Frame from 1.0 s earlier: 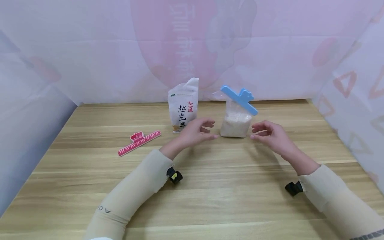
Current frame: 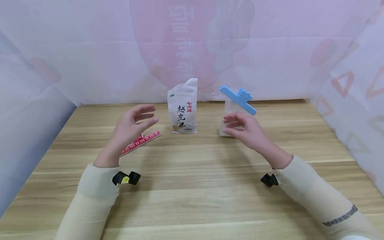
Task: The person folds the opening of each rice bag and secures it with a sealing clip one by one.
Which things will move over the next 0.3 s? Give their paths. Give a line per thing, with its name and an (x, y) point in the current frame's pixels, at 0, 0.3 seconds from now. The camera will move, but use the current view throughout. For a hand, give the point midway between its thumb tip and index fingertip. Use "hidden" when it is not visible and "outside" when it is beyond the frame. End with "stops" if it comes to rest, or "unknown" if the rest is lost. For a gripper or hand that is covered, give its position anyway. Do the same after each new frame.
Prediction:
right hand: (219, 124) (208, 122)

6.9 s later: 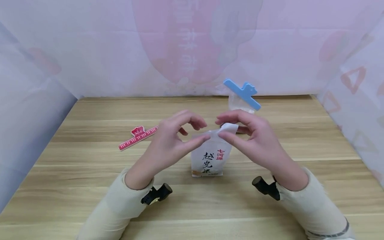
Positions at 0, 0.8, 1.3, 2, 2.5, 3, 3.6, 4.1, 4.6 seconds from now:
left hand: (202, 133) (201, 135) (201, 137) (199, 137) (200, 140) (198, 142) (192, 145) (192, 149) (197, 147)
right hand: (214, 129) (210, 133) (209, 133) (210, 133) (209, 133) (210, 137) stops

